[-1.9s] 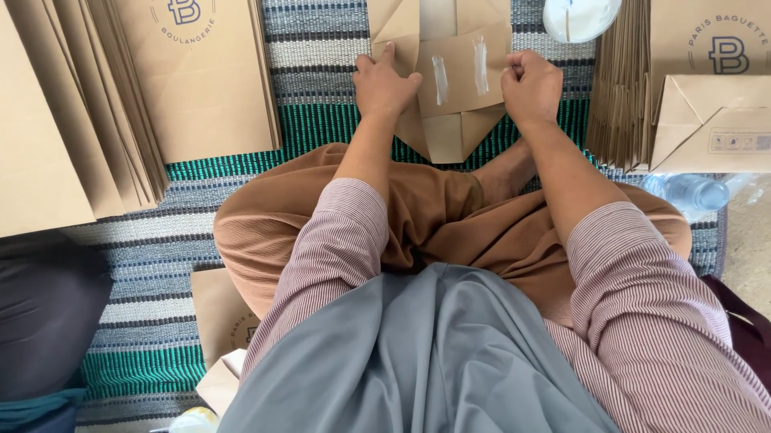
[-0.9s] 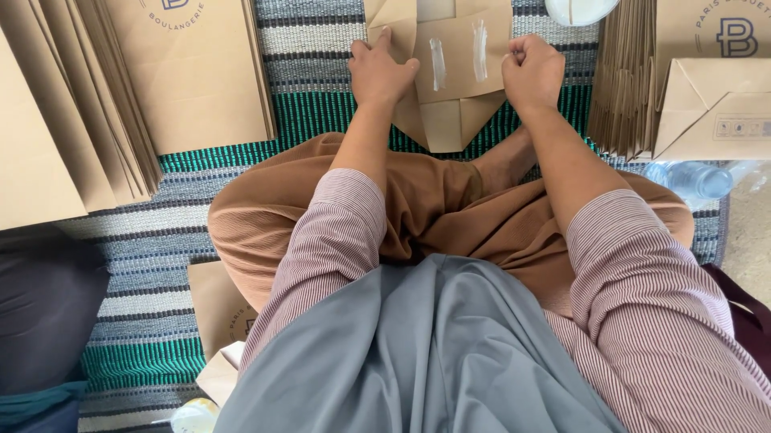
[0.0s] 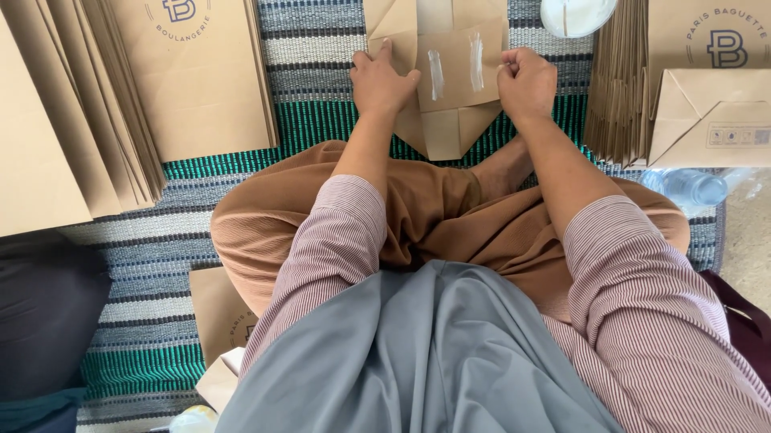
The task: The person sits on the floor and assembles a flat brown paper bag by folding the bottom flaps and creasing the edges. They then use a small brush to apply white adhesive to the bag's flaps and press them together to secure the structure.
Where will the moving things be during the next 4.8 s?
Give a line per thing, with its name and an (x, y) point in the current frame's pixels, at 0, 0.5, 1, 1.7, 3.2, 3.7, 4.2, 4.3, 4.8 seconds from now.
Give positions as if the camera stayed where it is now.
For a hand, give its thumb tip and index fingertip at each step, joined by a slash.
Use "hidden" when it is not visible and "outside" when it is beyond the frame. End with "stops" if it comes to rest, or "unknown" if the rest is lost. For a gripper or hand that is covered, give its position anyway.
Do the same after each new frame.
brown paper bag with open bottom flaps: (436, 57) (436, 57) (435, 56) (436, 54) (436, 57) (432, 48) (432, 47) (430, 44) (432, 40)
left hand: (413, 72)/(385, 43) (413, 73)/(385, 43) (414, 74)/(387, 45) (430, 81)/(388, 45) (426, 114)/(408, 40) (423, 118)/(424, 41) (422, 118)/(443, 27) (419, 104)/(447, 26) (421, 96)/(452, 37)
right hand: (508, 68)/(502, 58) (507, 66)/(503, 55) (510, 64)/(503, 54) (509, 63)/(500, 54) (504, 50)/(499, 65) (456, 95)/(473, 53) (501, 81)/(501, 42) (515, 80)/(521, 45) (518, 77)/(525, 49)

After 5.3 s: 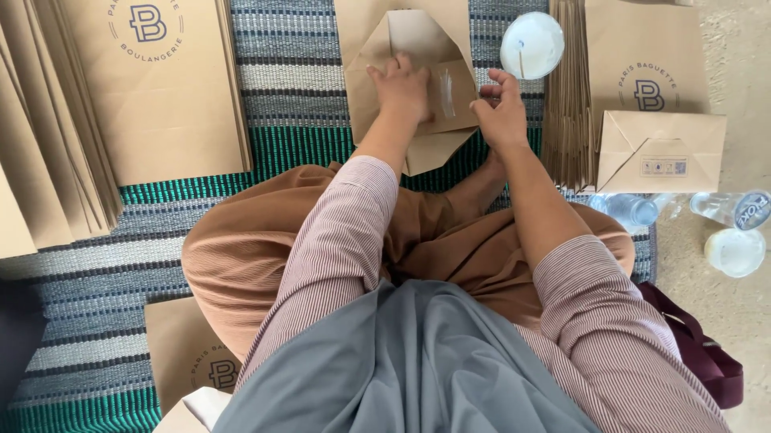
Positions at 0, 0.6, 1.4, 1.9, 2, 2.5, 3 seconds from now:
cardboard insert with glue stripes: (431, 99) (435, 101) (427, 112) (414, 101) stops
left hand: (424, 112)/(424, 70) (436, 131)/(442, 66) (440, 128)/(432, 64) (393, 92)/(405, 65) (389, 92)/(405, 65) (398, 99)/(385, 61) (402, 102)/(396, 66)
right hand: (476, 102)/(490, 74) (472, 103)/(482, 71) (465, 87)/(468, 69) (432, 96)/(438, 62) (430, 96)/(436, 62) (426, 103)/(435, 64) (420, 98)/(434, 59)

